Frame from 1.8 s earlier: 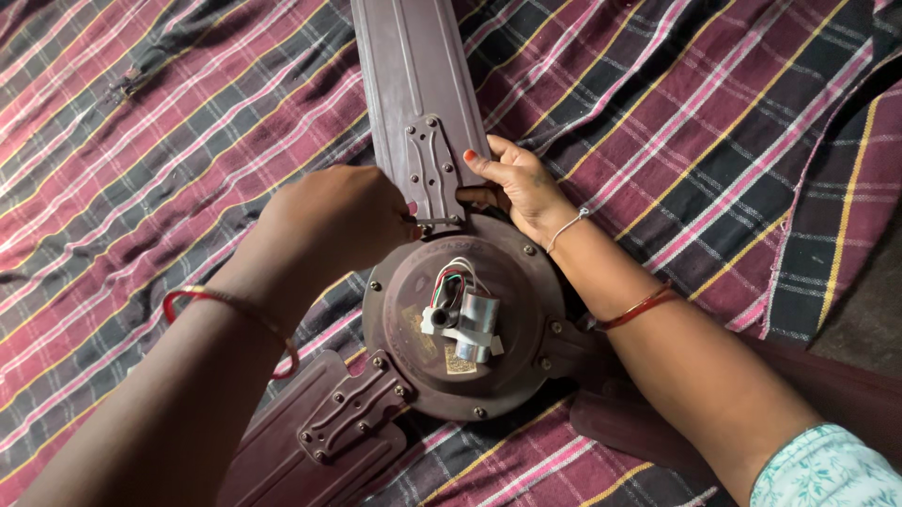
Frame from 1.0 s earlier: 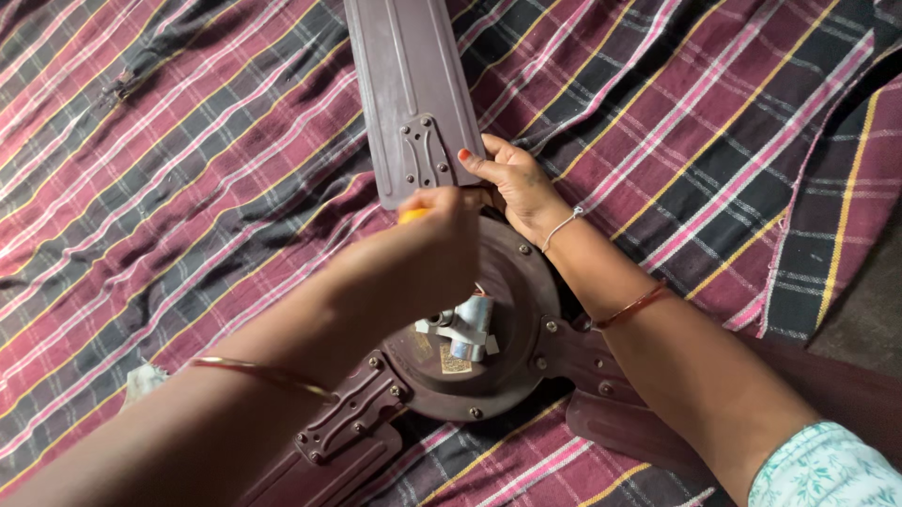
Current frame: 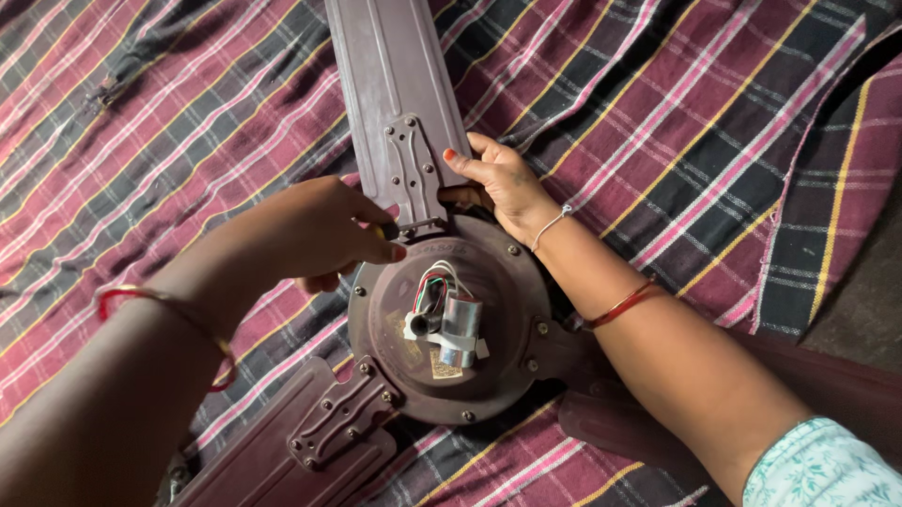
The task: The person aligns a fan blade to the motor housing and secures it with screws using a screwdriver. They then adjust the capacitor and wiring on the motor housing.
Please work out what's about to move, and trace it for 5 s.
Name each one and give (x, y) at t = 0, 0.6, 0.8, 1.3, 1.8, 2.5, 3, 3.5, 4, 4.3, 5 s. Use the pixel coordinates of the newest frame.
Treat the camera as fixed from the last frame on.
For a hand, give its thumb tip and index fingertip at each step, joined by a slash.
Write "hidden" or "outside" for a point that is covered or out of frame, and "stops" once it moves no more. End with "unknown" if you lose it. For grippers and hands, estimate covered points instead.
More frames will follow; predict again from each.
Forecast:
yellow-handled screwdriver: (388, 231) (416, 223) (426, 220) (416, 226) (407, 231) (401, 281) (392, 239) (393, 239) (395, 239) (396, 239) (344, 178)
left hand: (398, 256)/(388, 241) (387, 224)/(378, 222) (372, 230)/(365, 239) (377, 258)/(370, 258) (403, 240)/(386, 255) (403, 233)/(387, 235) (383, 261)/(382, 261) (390, 254)/(384, 252) (391, 244)/(389, 222) (384, 233)/(390, 238) (380, 227)/(367, 216)

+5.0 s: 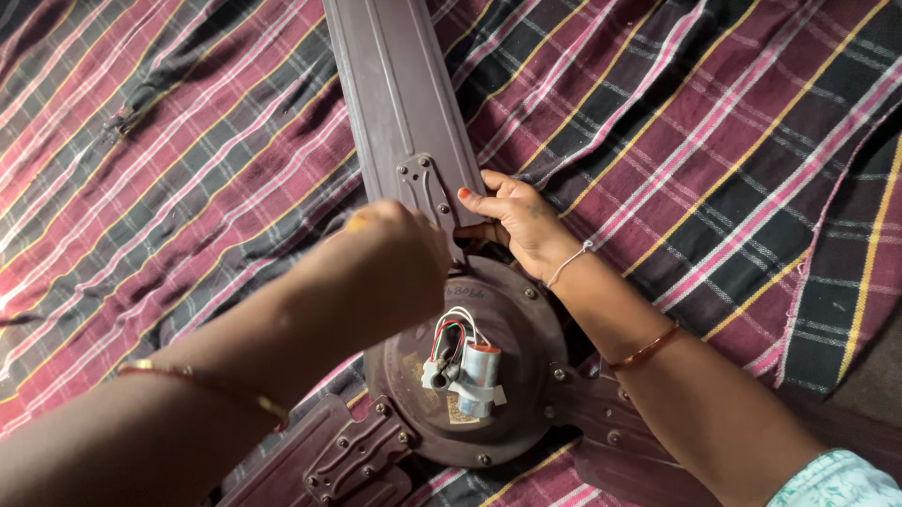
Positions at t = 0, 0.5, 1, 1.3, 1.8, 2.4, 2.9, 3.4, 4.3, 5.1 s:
yellow-handled screwdriver: (361, 223) (409, 277) (402, 258) (406, 274) (412, 298) (429, 278) (426, 278) (427, 274) hidden (420, 274)
left hand: (398, 271)/(384, 259) (397, 295)/(427, 244) (398, 281)/(387, 275) (414, 291)/(402, 289) (425, 312)/(436, 277) (397, 301)/(407, 287) (379, 310)/(394, 279) (380, 306)/(378, 303) (411, 271)/(397, 277) (379, 307)/(384, 294)

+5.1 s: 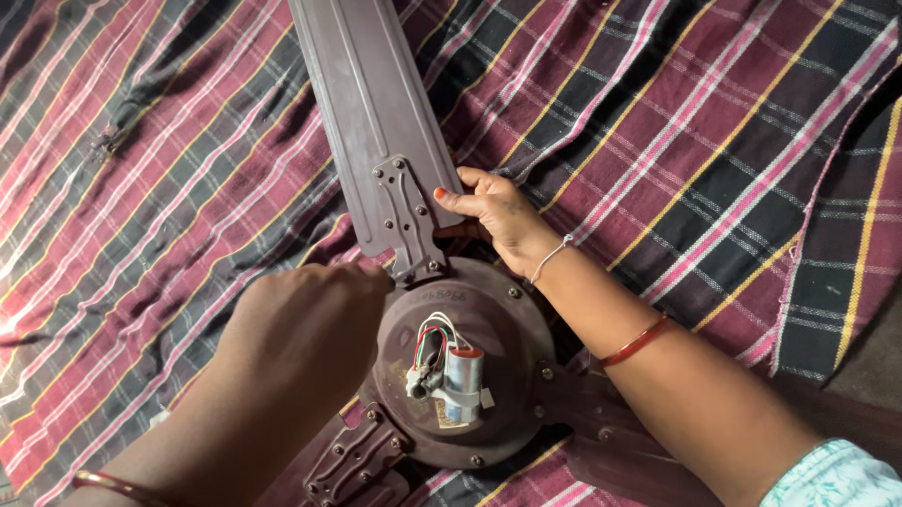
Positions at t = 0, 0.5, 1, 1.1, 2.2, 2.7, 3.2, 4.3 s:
yellow-handled screwdriver: (395, 280) (390, 287) (383, 259) (391, 261) (374, 292) (391, 287) (407, 283) hidden
left hand: (354, 317)/(359, 303) (367, 311)/(357, 316) (359, 277)/(355, 268) (353, 264)/(342, 272) (375, 312)/(387, 281) (364, 323)/(353, 323) (379, 312)/(361, 313) (357, 291)/(353, 285)

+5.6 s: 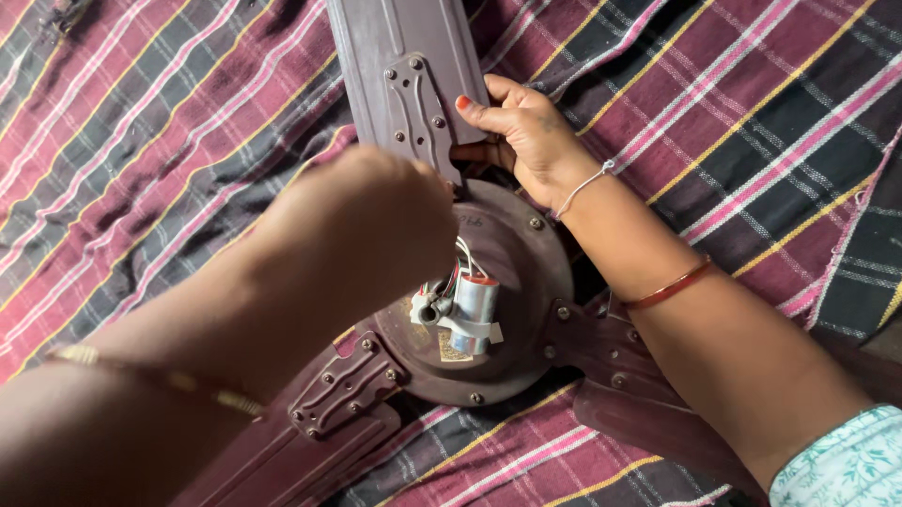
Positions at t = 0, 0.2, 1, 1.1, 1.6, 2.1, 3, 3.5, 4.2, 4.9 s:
yellow-handled screwdriver: hidden hidden (423, 201) (418, 194) (393, 163) (370, 136) (351, 147) stops
left hand: (386, 229)/(371, 228) (383, 214)/(374, 205) (369, 215)/(348, 229) (369, 215)/(356, 222) (382, 217)/(381, 198) (349, 182)/(334, 201) (449, 205)/(445, 194) (466, 197)/(437, 190) (436, 200)/(431, 193) (449, 191)/(441, 190)

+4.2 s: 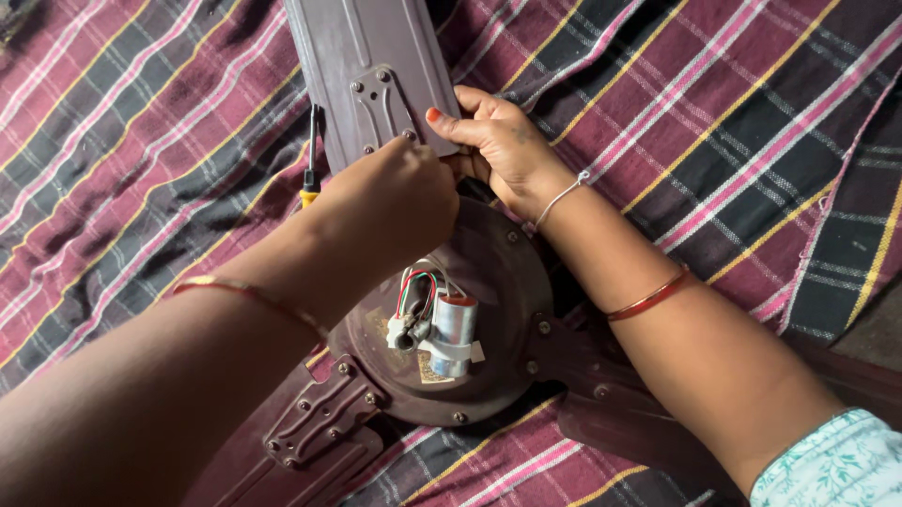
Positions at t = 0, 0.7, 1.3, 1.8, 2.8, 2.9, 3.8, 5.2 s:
yellow-handled screwdriver: (310, 180) (310, 180) (310, 180) (310, 180) (310, 180) (310, 180) (310, 180) (236, 223)
left hand: (409, 211)/(404, 205) (421, 202)/(414, 201) (413, 211)/(412, 200) (428, 200)/(406, 196) (428, 199)/(410, 191) (428, 203)/(408, 196) (431, 201)/(404, 196) (269, 239)/(252, 226)
right hand: (438, 116)/(422, 103) (438, 115)/(423, 103) (437, 115)/(422, 105) (435, 114)/(420, 105) (432, 110)/(417, 104) (430, 108)/(416, 103) (432, 117)/(419, 107) (476, 101)/(456, 87)

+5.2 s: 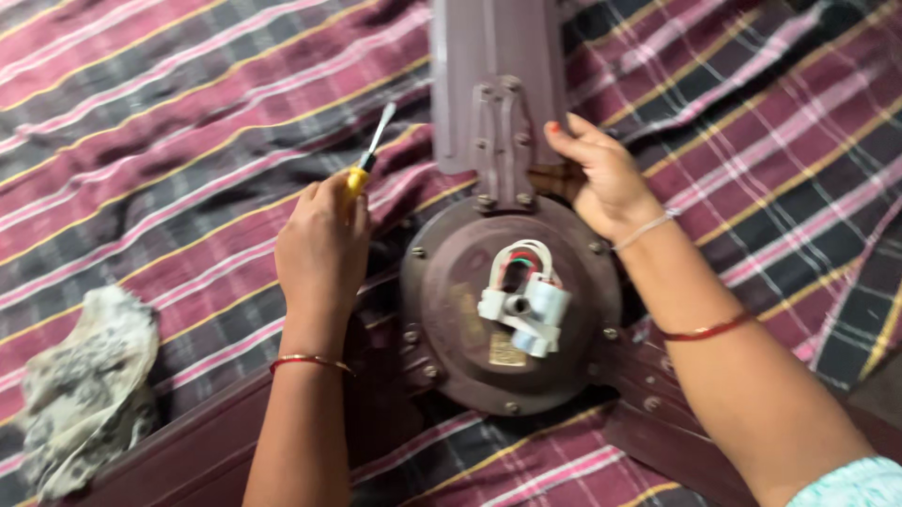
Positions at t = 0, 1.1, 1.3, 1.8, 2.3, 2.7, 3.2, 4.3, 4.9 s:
yellow-handled screwdriver: (364, 166) (321, 224) stops
left hand: (362, 197)/(347, 185) (477, 317)/(468, 302) (485, 304)/(473, 286) (473, 291)/(468, 264) (485, 286)/(466, 257) (489, 286)/(471, 273) (505, 299)/(496, 282) (517, 275)/(502, 258) (516, 268)/(503, 262)
right hand: (558, 131)/(541, 120) (598, 90)/(603, 53) (559, 195)/(547, 162) (530, 305)/(527, 224) (534, 303)/(542, 224) (535, 297)/(542, 220) (533, 280)/(539, 199) (537, 279)/(542, 202) (540, 281)/(547, 198)

